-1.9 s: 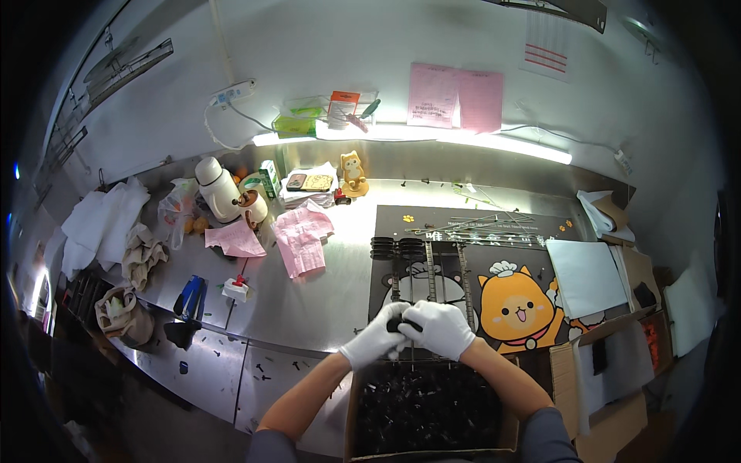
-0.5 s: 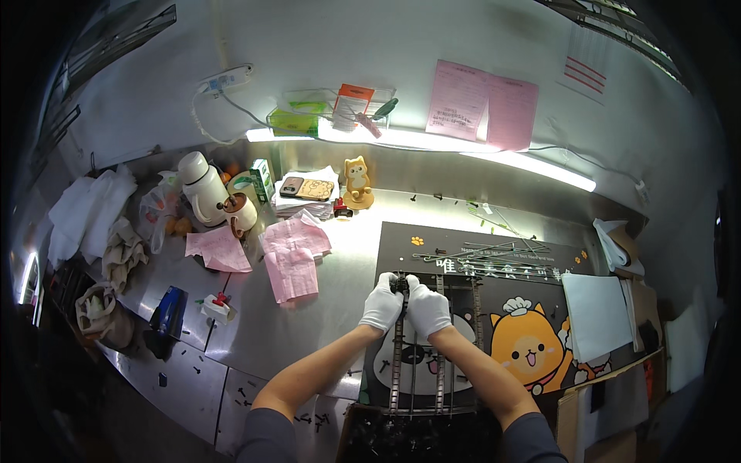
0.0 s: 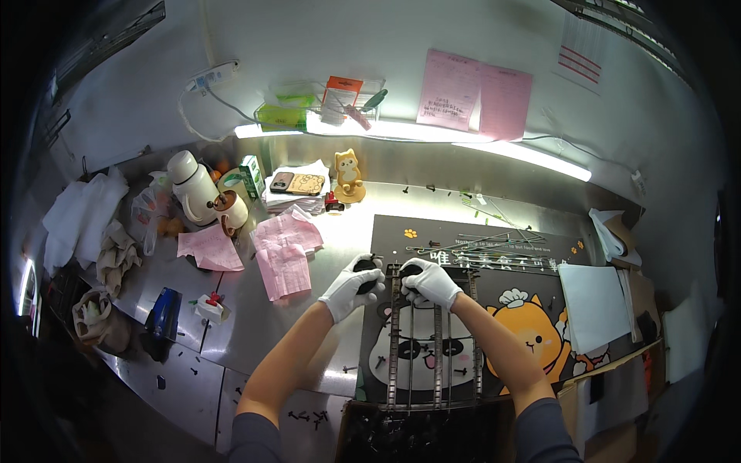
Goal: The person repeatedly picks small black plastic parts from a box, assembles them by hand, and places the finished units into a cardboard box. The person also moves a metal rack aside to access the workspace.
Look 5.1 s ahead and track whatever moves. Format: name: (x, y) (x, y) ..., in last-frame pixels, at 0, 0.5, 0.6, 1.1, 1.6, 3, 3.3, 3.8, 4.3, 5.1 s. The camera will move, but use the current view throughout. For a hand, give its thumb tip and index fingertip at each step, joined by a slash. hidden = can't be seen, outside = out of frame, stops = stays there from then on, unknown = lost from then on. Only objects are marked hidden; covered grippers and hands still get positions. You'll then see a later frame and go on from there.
empty metal rack: (435, 336) (435, 336) (435, 336) (435, 336) (435, 336) (435, 336) (435, 336) (435, 336) (435, 324) (466, 451)
stack of black plastic parts: (411, 271) (429, 367) (450, 385) (430, 453) (554, 442) (599, 389) (599, 398) stops
stack of black plastic parts: (366, 274) (417, 407) (420, 428) (405, 438) (557, 452) (593, 413) (606, 409) (558, 413) hidden hidden
left hand: (377, 269)/(377, 264) (433, 405)/(430, 403) (431, 428)/(429, 416) (407, 428)/(407, 425) (545, 448)/(550, 440) (580, 405)/(585, 398) (594, 413)/(592, 388) (521, 423)/(525, 415) (412, 442)/(422, 434) (456, 440)/(455, 392)
right hand: (403, 280)/(401, 276) (434, 381)/(428, 372) (447, 394)/(443, 385) outside/(423, 455) (557, 450)/(564, 440) (599, 393)/(601, 386) (591, 415)/(586, 408) (552, 414)/(554, 408) (431, 332)/(432, 327) (547, 445)/(547, 441)

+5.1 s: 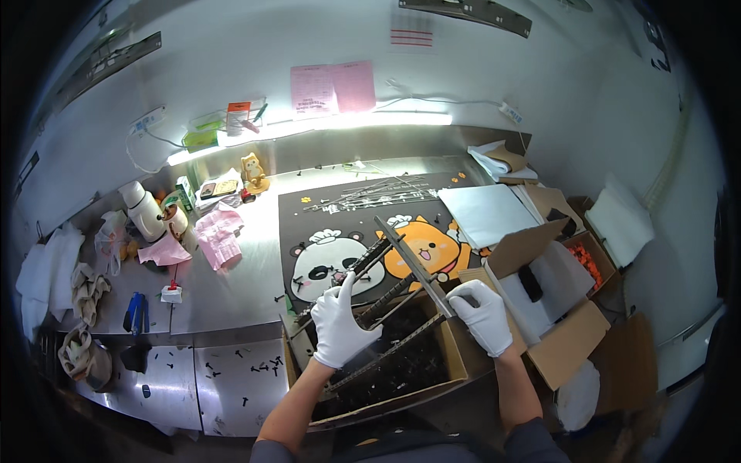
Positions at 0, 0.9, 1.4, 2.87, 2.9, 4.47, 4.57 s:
empty metal rack: (376, 318) (370, 359) (370, 358) hidden hidden hidden hidden
metal rack loaded with black parts: hidden hidden hidden outside outside (231, 427) (209, 392)
left hand: (377, 328)/(349, 274) (380, 372)/(374, 328) (376, 349)/(368, 313) outside outside (220, 462)/(183, 446) (201, 420)/(169, 402)
right hand: (452, 300)/(452, 298) (558, 157)/(552, 162) (389, 147)/(394, 156) outside outside (304, 326)/(296, 321) (332, 347)/(326, 348)

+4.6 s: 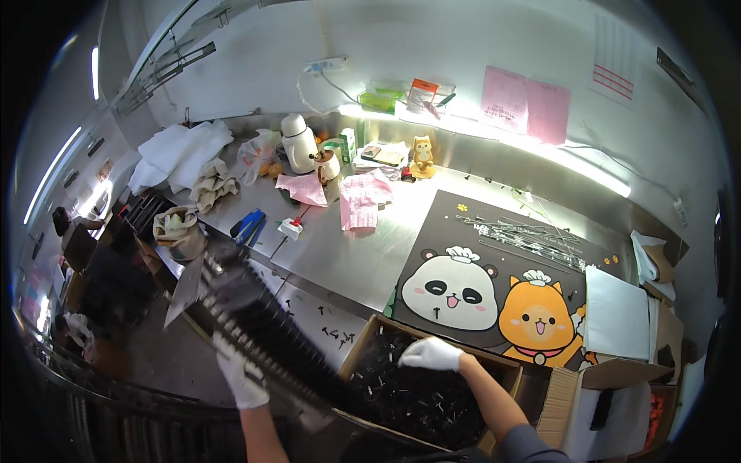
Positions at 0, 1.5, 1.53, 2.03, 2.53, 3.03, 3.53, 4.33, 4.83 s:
metal rack loaded with black parts: (269, 332) (447, 257) stops
handful of black plastic parts: hidden (470, 313) (470, 313) (471, 308) (474, 306) (474, 313) (472, 318) (467, 322) (504, 277)
left hand: (244, 347)/(229, 316) (444, 311)/(452, 287) (458, 311)/(466, 281) (460, 309)/(464, 295) (463, 315)/(467, 299) (463, 312)/(463, 303) (463, 312)/(463, 293) (455, 304)/(455, 296) (463, 257)/(467, 255)
right hand: (406, 356)/(402, 353) (495, 321)/(504, 305) (491, 319)/(500, 297) (483, 313)/(486, 300) (476, 318)/(481, 305) (471, 317)/(477, 313) (464, 321)/(471, 312) (457, 321)/(468, 315) (494, 275)/(494, 272)

